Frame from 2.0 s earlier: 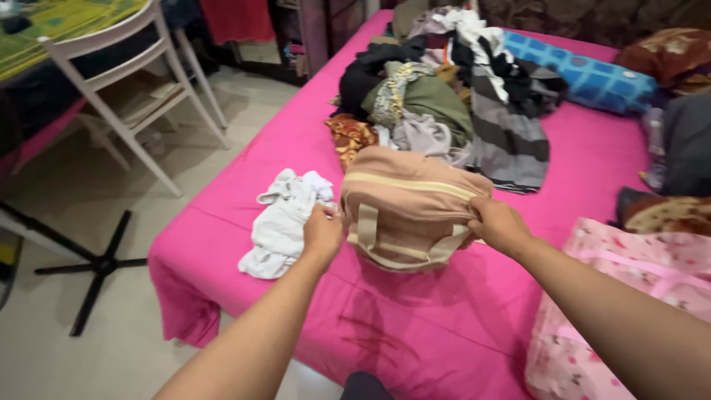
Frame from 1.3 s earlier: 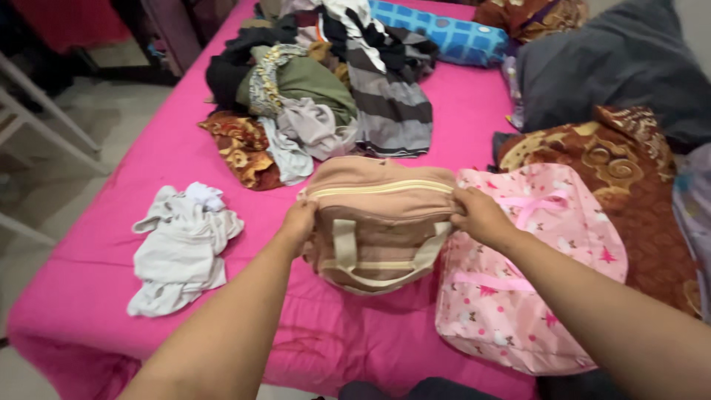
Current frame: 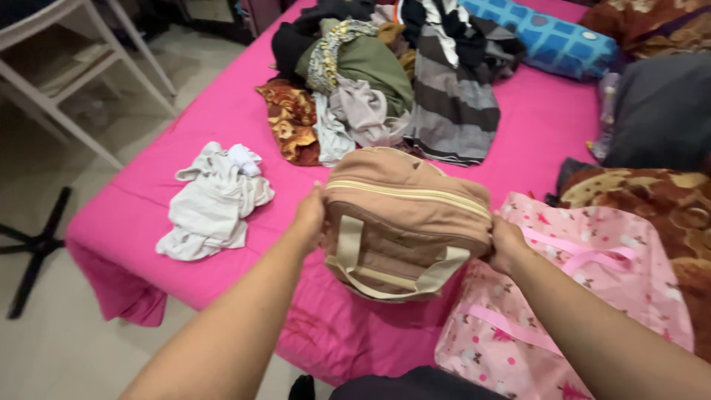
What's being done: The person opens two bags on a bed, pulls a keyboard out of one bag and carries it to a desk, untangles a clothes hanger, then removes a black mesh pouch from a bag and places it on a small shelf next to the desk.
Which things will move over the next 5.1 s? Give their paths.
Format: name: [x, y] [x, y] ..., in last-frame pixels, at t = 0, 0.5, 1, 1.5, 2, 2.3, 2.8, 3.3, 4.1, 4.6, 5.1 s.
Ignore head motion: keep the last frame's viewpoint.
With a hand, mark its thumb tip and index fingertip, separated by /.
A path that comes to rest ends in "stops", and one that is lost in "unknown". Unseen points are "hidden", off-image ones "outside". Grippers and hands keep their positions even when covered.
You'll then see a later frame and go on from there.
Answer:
tan backpack with cream handles: [404, 224] [385, 228] [375, 229] [374, 237] [363, 238] [372, 243] [379, 263] [392, 256] [399, 255] [397, 251] [390, 258]
left hand: [320, 178]/[343, 195] [322, 189]/[334, 193] [304, 179]/[313, 176] [323, 177]/[326, 166] [293, 185]/[295, 171] [308, 212]/[308, 193] [351, 238]/[343, 204] [357, 230]/[346, 198] [460, 251]/[452, 239] [435, 238]/[425, 227] [390, 268]/[392, 256]
right hand: [494, 214]/[477, 217] [424, 229]/[440, 206] [389, 236]/[408, 209] [337, 209]/[347, 187] [301, 198]/[302, 193] [323, 198]/[320, 196] [373, 211]/[371, 208] [488, 243]/[478, 236] [508, 254]/[502, 245] [490, 262]/[484, 256] [471, 240]/[493, 207]

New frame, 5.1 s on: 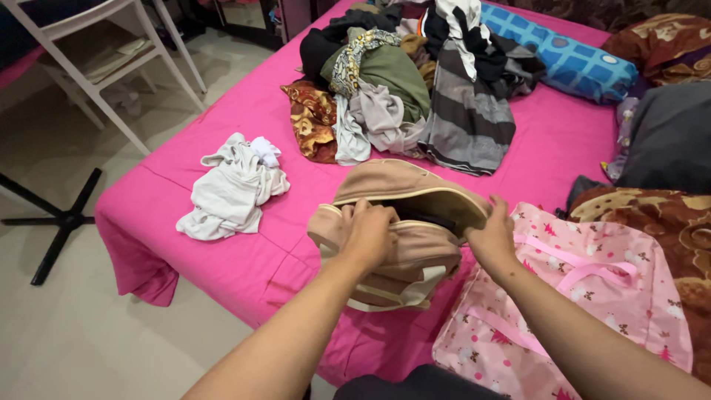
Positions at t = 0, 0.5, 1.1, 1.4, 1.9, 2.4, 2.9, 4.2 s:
tan backpack with cream handles: [394, 233] [371, 243] [411, 235] [425, 248] [407, 234] [419, 231] [407, 215] [440, 262]
black keyboard: hidden [399, 228] [399, 228] [399, 228] [399, 228] [428, 225] [420, 210] [671, 247]
left hand: [393, 237]/[395, 227] [359, 226]/[371, 217] [376, 157]/[388, 153] [376, 197]/[384, 193] [412, 224]/[403, 208] [422, 265]/[407, 253] [423, 246]/[428, 240] [451, 201]/[450, 203]
right hand: [469, 226]/[492, 198] [450, 180]/[460, 182] [534, 219]/[535, 231] [544, 268]/[553, 256] [482, 240]/[475, 224] [456, 252]/[476, 246] [436, 231]/[452, 235] outside/[710, 209]

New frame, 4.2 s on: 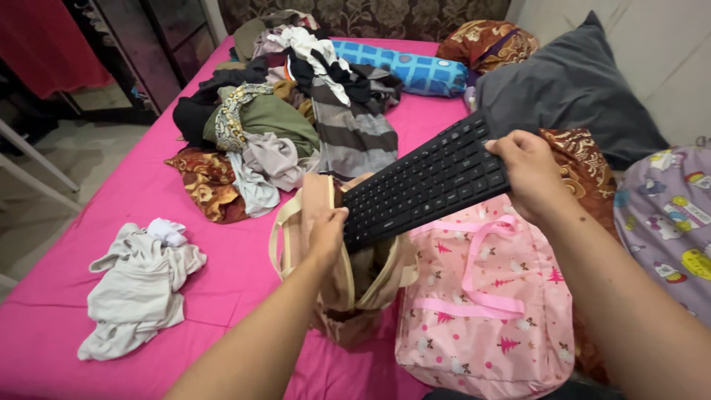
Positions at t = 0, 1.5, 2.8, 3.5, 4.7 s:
tan backpack with cream handles: [350, 261] [309, 268] hidden hidden hidden
black keyboard: [422, 183] [77, 245] outside outside outside
left hand: [345, 208]/[347, 210] outside/[23, 277] unknown
right hand: [493, 143]/[495, 152] [260, 160]/[246, 169] outside outside outside

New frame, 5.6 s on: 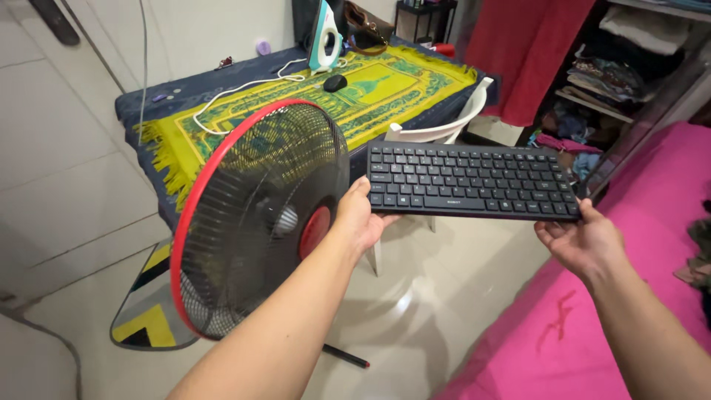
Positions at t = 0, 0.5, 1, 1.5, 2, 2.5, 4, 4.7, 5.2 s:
black keyboard: [471, 181] [475, 132] [472, 108] [439, 87] [420, 80] [406, 66] [412, 67] [408, 60] [395, 50]
left hand: [366, 179]/[380, 170] [383, 132]/[401, 130] [390, 93]/[396, 100] [374, 68]/[377, 79] [353, 66]/[356, 77] [338, 65]/[341, 78] [368, 70]/[379, 74] [373, 67]/[376, 69] [372, 48]/[367, 60]
right hand: [588, 202]/[566, 196] [582, 148]/[562, 146] [563, 123]/[551, 120] [510, 104]/[504, 100] [486, 92]/[480, 88] [467, 66]/[458, 63] [460, 65]/[456, 67] [445, 54]/[442, 55] [424, 49]/[421, 51]

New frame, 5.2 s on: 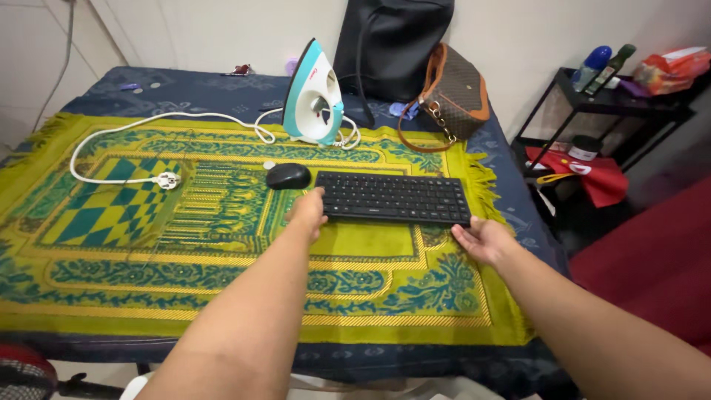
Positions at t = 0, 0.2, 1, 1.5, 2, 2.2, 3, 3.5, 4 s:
left hand: [322, 184]/[318, 194] [327, 177]/[327, 181] [272, 190]/[279, 195] outside unknown
right hand: [473, 216]/[467, 215] [467, 210]/[463, 207] [414, 201]/[412, 192] [196, 239]/[189, 226] outside unknown

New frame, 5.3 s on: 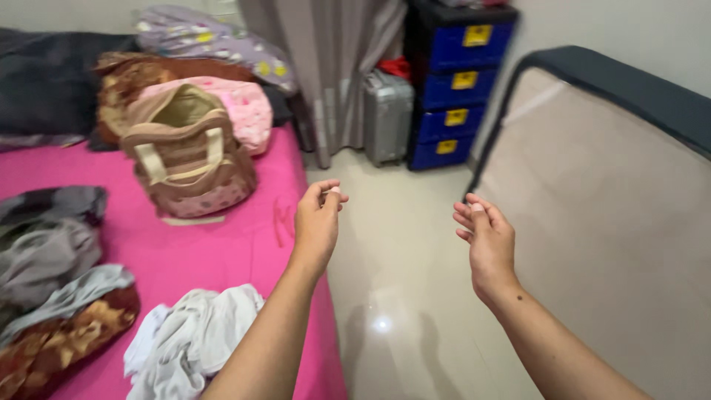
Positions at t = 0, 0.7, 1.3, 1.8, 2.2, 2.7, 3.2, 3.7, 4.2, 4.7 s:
tan backpack with cream handles: [191, 153] [191, 153] [191, 153] [191, 153] [191, 153] [191, 153] [191, 153] [177, 149] [173, 170] [162, 169]
left hand: [335, 191]/[338, 181] [323, 168]/[317, 164] [316, 133]/[312, 130] [287, 87]/[285, 87] [294, 74]/[291, 75] [270, 61]/[262, 65] [206, 93]/[201, 102] [173, 108]/[151, 116] [158, 147]/[141, 159] [149, 141]/[129, 147]
right hand: [478, 205]/[467, 195] [443, 127]/[428, 127] [413, 101]/[405, 100] [376, 71]/[373, 71] [356, 58]/[351, 59] [305, 37]/[297, 41] [233, 59]/[226, 68] [192, 109]/[181, 108] [175, 131]/[174, 138] [129, 131]/[109, 129]

